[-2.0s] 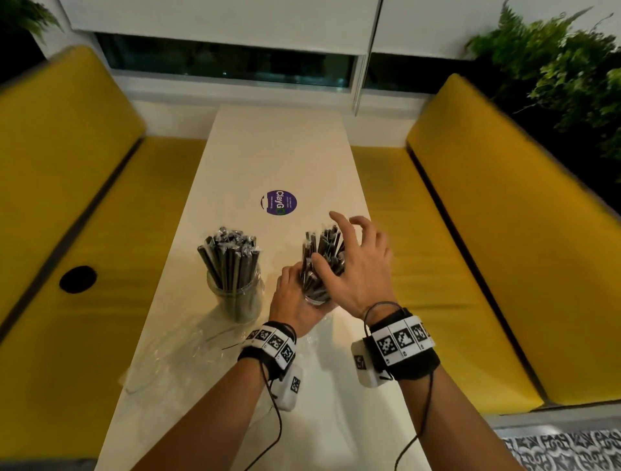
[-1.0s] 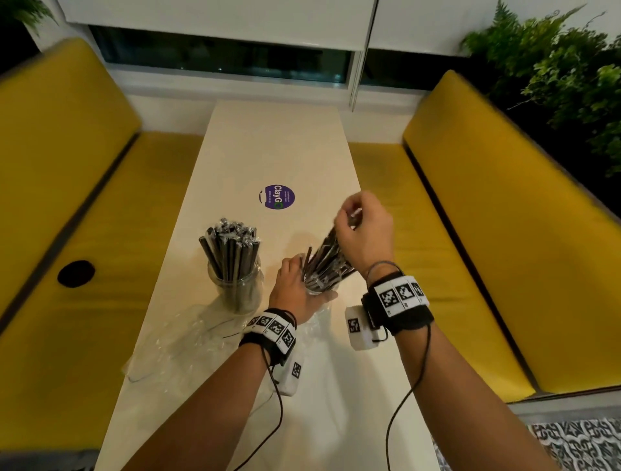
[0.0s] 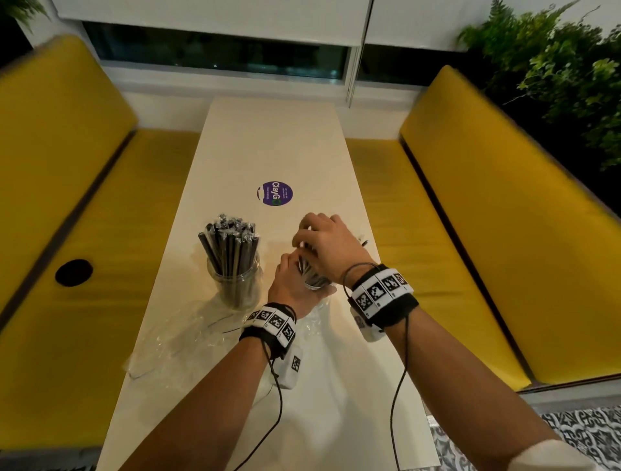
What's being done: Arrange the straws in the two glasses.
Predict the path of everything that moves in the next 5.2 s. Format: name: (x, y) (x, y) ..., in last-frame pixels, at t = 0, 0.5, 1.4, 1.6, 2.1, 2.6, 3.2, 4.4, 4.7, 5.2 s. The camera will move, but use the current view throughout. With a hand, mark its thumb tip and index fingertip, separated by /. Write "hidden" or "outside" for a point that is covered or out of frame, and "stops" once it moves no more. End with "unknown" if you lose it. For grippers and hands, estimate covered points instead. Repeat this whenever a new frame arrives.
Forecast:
bunch of thin black wrapped straws: (314, 266) (324, 257) (317, 256) (315, 251) (316, 248) (319, 255) (318, 254) (321, 256) (333, 253) (333, 253)
bunch of thick dark wrapped straws: (232, 250) (232, 250) (232, 250) (232, 250) (232, 250) (232, 250) (232, 250) (232, 250) (232, 250) (220, 244)
left hand: (332, 287)/(304, 258) (334, 288)/(302, 252) (330, 287)/(308, 259) (330, 289)/(307, 259) (332, 287)/(300, 254) (331, 287)/(299, 251) (332, 287)/(298, 252) (301, 253)/(300, 242) (208, 234)/(201, 195) (249, 274)/(227, 237)
right hand: (297, 251)/(292, 239) (332, 212)/(331, 205) (311, 263)/(312, 227) (325, 242)/(330, 212) (315, 219)/(319, 205) (325, 226)/(331, 214) (319, 220)/(324, 201) (335, 218)/(330, 213) (263, 222)/(254, 210) (239, 224)/(237, 211)

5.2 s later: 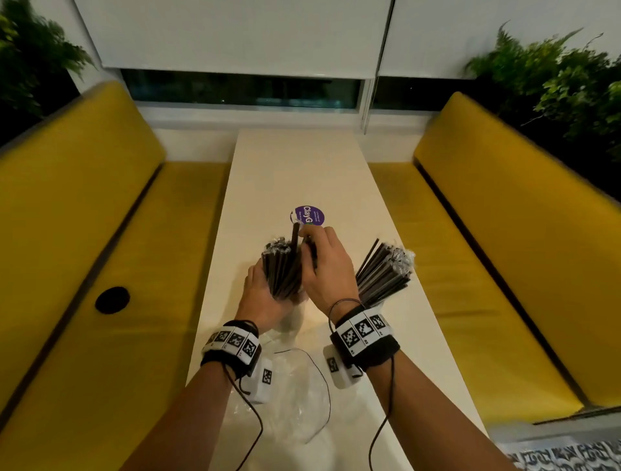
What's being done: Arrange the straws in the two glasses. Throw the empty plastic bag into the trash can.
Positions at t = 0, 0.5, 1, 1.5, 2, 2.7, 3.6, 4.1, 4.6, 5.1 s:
bunch of thick dark wrapped straws: (283, 267) (279, 268) (279, 271) (281, 279) (282, 272) (279, 272) (281, 282) (281, 279) (290, 279) (290, 279)
left hand: (305, 296)/(278, 260) (310, 294)/(279, 261) (309, 296)/(279, 265) (308, 296)/(273, 267) (300, 299)/(271, 262) (297, 299)/(269, 262) (301, 300)/(268, 261) (298, 301)/(271, 261) (289, 296)/(258, 262) (279, 376)/(262, 362)
right hand: (301, 247)/(297, 235) (287, 247)/(285, 230) (275, 247)/(270, 240) (267, 252)/(259, 249) (264, 274)/(274, 238) (278, 244)/(270, 238) (280, 250)/(278, 248) (279, 257)/(276, 242) (303, 248)/(298, 240) (304, 392)/(302, 361)

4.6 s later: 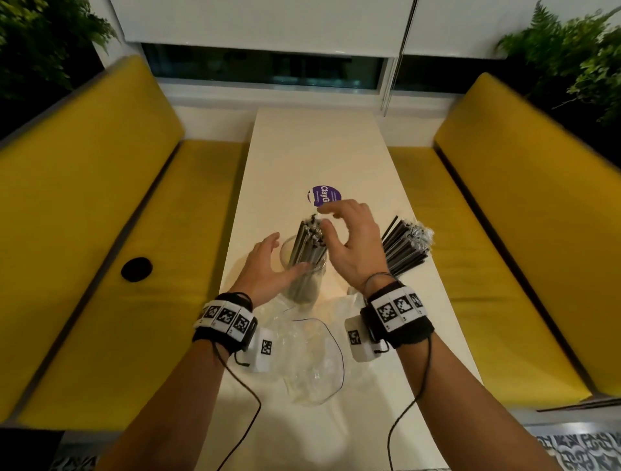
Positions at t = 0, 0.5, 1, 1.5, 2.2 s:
clear plastic bag: (309, 354) (302, 365) (324, 362) (324, 377) (295, 378)
left hand: (309, 266)/(278, 234) (296, 341)/(279, 329) (339, 362)/(319, 323) (321, 362)/(325, 338) (293, 339)/(314, 336)
right hand: (326, 219)/(320, 212) (318, 358)/(317, 331) (325, 337)/(322, 337) (316, 354)/(315, 327) (315, 349)/(311, 338)

